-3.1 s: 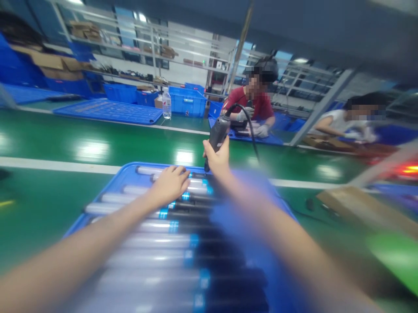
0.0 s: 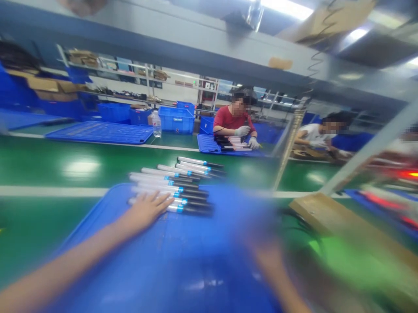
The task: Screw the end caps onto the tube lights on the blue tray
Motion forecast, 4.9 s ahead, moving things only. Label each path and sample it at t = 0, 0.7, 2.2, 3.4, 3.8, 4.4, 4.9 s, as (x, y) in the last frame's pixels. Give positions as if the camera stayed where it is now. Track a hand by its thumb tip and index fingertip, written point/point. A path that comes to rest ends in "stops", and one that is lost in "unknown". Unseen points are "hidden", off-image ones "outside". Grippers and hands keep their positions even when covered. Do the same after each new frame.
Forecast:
bunch of white and black tube lights: (178, 185) (194, 169) hidden hidden hidden hidden hidden
left hand: (164, 209)/(174, 199) (183, 180)/(188, 175) unknown

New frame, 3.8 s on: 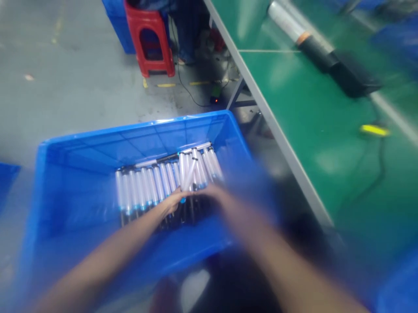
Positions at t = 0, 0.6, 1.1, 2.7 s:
bunch of white and black tube lights: (189, 183) (187, 181) (166, 177) hidden
left hand: (189, 187)/(190, 189) (193, 183)/(191, 184) (180, 182)/(174, 163) outside

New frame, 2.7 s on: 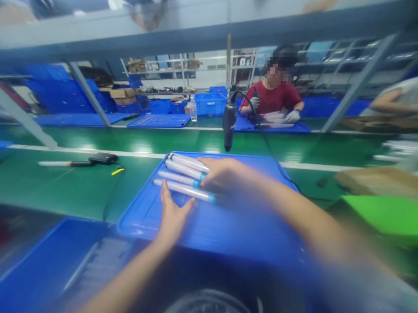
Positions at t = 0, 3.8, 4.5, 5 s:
right hand: (204, 184)/(198, 165) (138, 282)/(125, 275) (108, 270)/(104, 257) unknown

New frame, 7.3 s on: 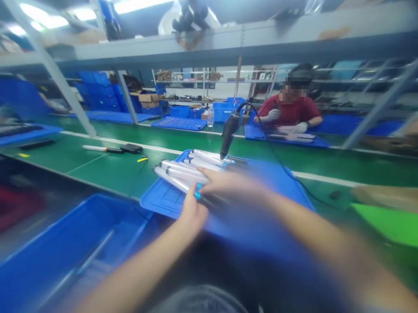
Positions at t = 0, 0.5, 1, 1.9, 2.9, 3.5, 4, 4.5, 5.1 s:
black electric screwdriver: (229, 132) (229, 132) (229, 132) (229, 132) (268, 124) (263, 155) (260, 157) (251, 162) (245, 166)
left hand: (197, 182)/(205, 179) (201, 201)/(195, 195) (191, 212)/(195, 202) (199, 212)/(206, 204) (198, 208)/(205, 203) (207, 217)/(212, 212) (209, 220)/(215, 213) (208, 220)/(219, 216) (209, 219)/(222, 217)
right hand: (202, 192)/(196, 169) (205, 191)/(196, 168) (212, 186)/(206, 164) (210, 175)/(212, 166) (250, 129)/(259, 115) (245, 162)/(250, 153) (240, 166)/(245, 157) (226, 172)/(230, 173) (221, 178)/(227, 183)

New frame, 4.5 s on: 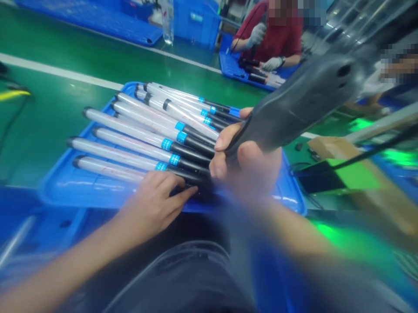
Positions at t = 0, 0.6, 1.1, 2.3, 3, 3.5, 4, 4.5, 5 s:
black electric screwdriver: (287, 113) (277, 122) (266, 117) (266, 119) (282, 109) (285, 107) (281, 102) (266, 117) (259, 112)
bunch of white and black tube lights: (160, 155) (160, 155) (160, 155) (160, 155) (154, 158) (152, 159) (147, 160) stops
left hand: (183, 196)/(197, 188) (184, 196)/(200, 189) (185, 194)/(198, 187) (182, 196)/(185, 178) (181, 199)/(181, 179) (175, 200)/(182, 185) (181, 205)/(184, 188) (189, 204)/(189, 188) (188, 204)/(189, 188)
right hand: (237, 137)/(227, 134) (226, 152)/(225, 155) (225, 133)/(227, 137) (235, 131)/(239, 133) (237, 135)/(239, 136) (236, 132)/(234, 137) (231, 129)/(229, 132) (220, 139)/(217, 148) (213, 130)/(216, 143)

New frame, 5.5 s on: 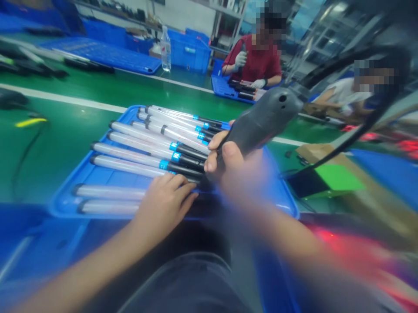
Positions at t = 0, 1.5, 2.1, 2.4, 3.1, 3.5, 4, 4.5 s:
black electric screwdriver: (255, 129) (242, 123) (231, 122) (270, 109) (263, 122) (234, 108) (211, 114) (208, 111)
left hand: (195, 192)/(195, 188) (182, 213)/(187, 180) (182, 213)/(187, 178) (185, 215)/(188, 180) (185, 182)/(178, 171) (181, 177)/(179, 169) stops
right hand: (223, 141)/(218, 154) (214, 135)/(217, 139) (201, 133)/(206, 142) (236, 123)/(239, 124) (230, 133)/(227, 139) (206, 123)/(208, 125) (191, 127)/(198, 123) (185, 122)/(199, 121)

